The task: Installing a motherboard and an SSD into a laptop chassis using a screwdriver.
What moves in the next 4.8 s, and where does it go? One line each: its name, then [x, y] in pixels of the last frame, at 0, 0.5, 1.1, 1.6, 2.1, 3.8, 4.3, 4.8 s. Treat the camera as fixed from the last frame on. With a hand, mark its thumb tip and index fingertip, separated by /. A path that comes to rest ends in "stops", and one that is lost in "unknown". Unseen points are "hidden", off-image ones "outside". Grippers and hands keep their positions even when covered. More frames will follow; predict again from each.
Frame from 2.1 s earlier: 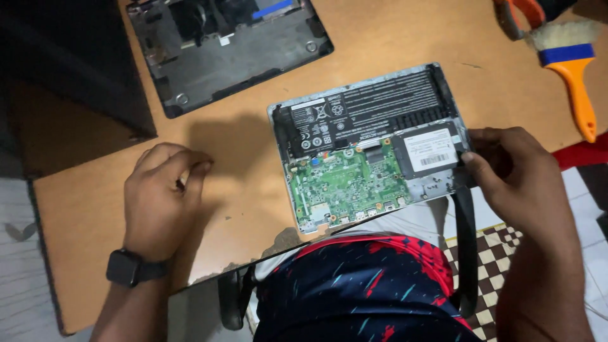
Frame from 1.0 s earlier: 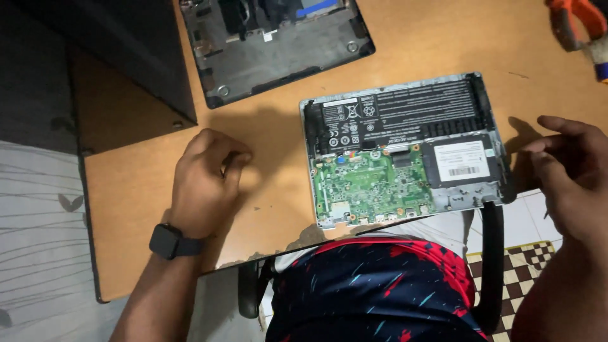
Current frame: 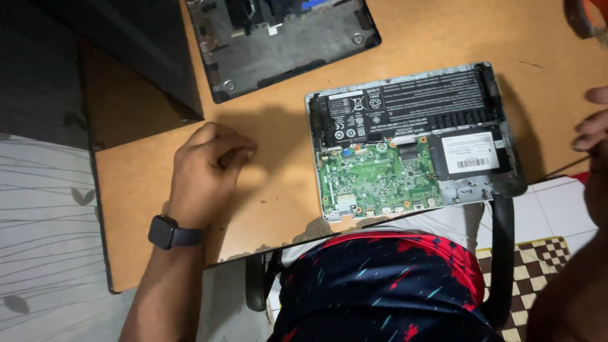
small red-handled screwdriver: hidden [522, 181] [479, 183] [498, 203] [435, 201] hidden hidden hidden
left hand: [245, 151]/[253, 148] [246, 153]/[252, 149] [252, 157]/[251, 159] [325, 220]/[333, 225] [363, 199]/[378, 197] unknown

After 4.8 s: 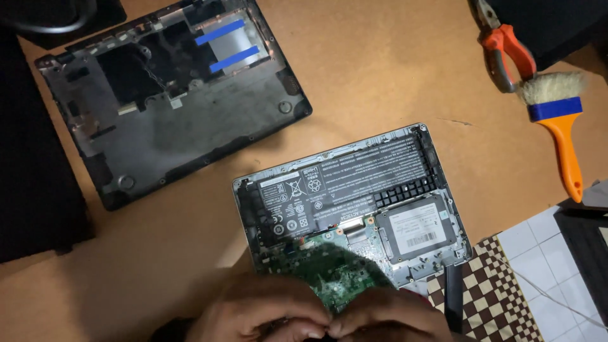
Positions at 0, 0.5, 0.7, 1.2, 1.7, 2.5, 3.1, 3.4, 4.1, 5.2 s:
small red-handled screwdriver: hidden [390, 317] [391, 289] [389, 294] [556, 213] [498, 186] [496, 182] [494, 169] [475, 169] [490, 181]
left hand: [319, 326]/[329, 327] [315, 323]/[327, 316] [298, 311]/[323, 294] [306, 329]/[327, 289] [300, 302]/[321, 275] [315, 313]/[331, 295] [307, 307]/[324, 288] [302, 301]/[320, 284] [355, 282]/[378, 259] [469, 182]/[528, 144]
right hand: outside/[334, 336] [344, 316]/[347, 320] [352, 303]/[351, 292] [354, 301]/[353, 292] [504, 194]/[502, 200] [463, 182]/[462, 185] [462, 183]/[459, 184] [463, 181]/[456, 177] [443, 184]/[465, 184] [490, 183]/[507, 173]

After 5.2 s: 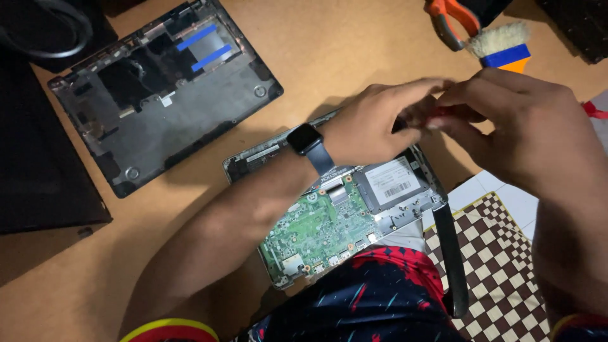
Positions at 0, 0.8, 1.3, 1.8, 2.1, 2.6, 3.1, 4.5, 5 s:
small red-handled screwdriver: [433, 118] [431, 118] [428, 126] [426, 125] [421, 123] [417, 135] [402, 138] [429, 124] [419, 97]
left hand: [421, 126]/[456, 80] [407, 120]/[446, 81] [406, 128]/[449, 95] [401, 126]/[427, 113] [324, 171]/[338, 141] [279, 221]/[281, 176] [277, 231]/[275, 176] [262, 209]/[258, 170] [208, 204]/[197, 201]
right hand: [434, 120]/[445, 107] [442, 128]/[442, 97] [428, 138]/[432, 123] [425, 132]/[434, 117] [419, 129]/[423, 113] [427, 137]/[409, 125] [412, 132]/[392, 124] [440, 117]/[429, 112] [424, 102]/[428, 104]

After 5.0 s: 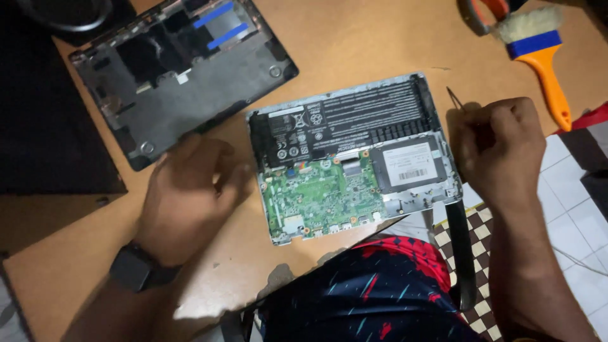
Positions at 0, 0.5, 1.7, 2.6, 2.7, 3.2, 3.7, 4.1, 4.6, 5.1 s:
open laptop chassis with motherboard, battery and SSD: [351, 157] [351, 157] [371, 156] [384, 111] [381, 111] [369, 108] [364, 110] [361, 109] [374, 134] [354, 141]
small red-handled screwdriver: [463, 110] [434, 106] stops
left hand: [240, 169]/[231, 165] [262, 187]/[251, 163] [253, 175]/[249, 146] [274, 146]/[274, 101] [274, 145]/[276, 101] [269, 135]/[269, 139] [266, 128]/[266, 88] [254, 125]/[256, 74] [250, 128]/[274, 132] [232, 125]/[265, 131]
right hand: [467, 116]/[471, 118] [446, 177]/[447, 162] [450, 162]/[446, 154] [497, 157]/[497, 153] [495, 159]/[493, 155] [478, 163]/[488, 156] [495, 168]/[488, 158] [512, 161]/[501, 145] [571, 176]/[521, 150] [541, 195]/[503, 155]

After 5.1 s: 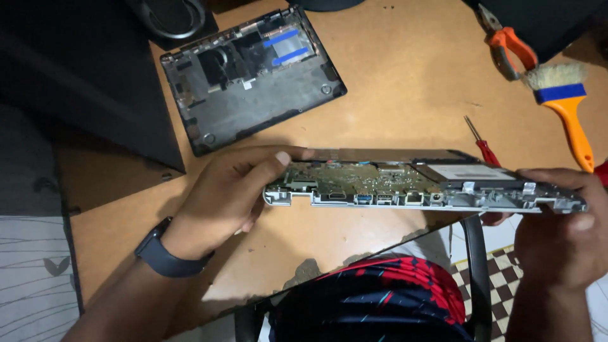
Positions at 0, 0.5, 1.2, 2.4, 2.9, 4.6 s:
open laptop chassis with motherboard, battery and SSD: [409, 173] [409, 173] [404, 181] [405, 180] [405, 178] [390, 188]
left hand: [282, 155]/[309, 158] [333, 229]/[325, 167] [371, 218]/[367, 196] [372, 221]/[367, 200] [371, 222]/[366, 198] [250, 210]/[256, 176]
right hand: [578, 218]/[533, 176] [568, 212]/[526, 181] [520, 212]/[512, 183] [561, 233]/[518, 189] [534, 233]/[539, 201] [520, 218]/[512, 201]

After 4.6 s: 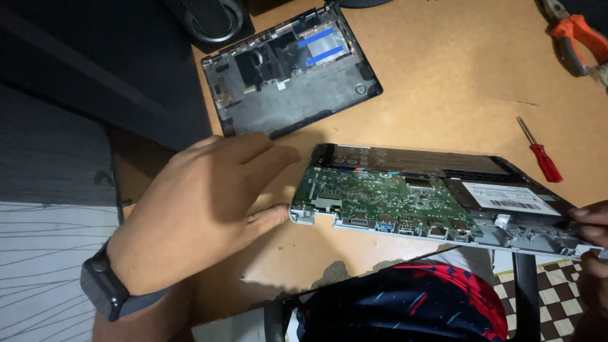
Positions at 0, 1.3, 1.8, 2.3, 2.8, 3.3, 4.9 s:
open laptop chassis with motherboard, battery and SSD: [432, 190] [438, 190] [443, 184] [443, 189] [438, 192] [436, 197] [445, 193]
left hand: [284, 209]/[290, 175] [289, 219]/[296, 173] [289, 198]/[287, 183] [288, 207]/[290, 194] [283, 209]/[280, 205] [282, 218]/[289, 202] [290, 215]/[302, 196]

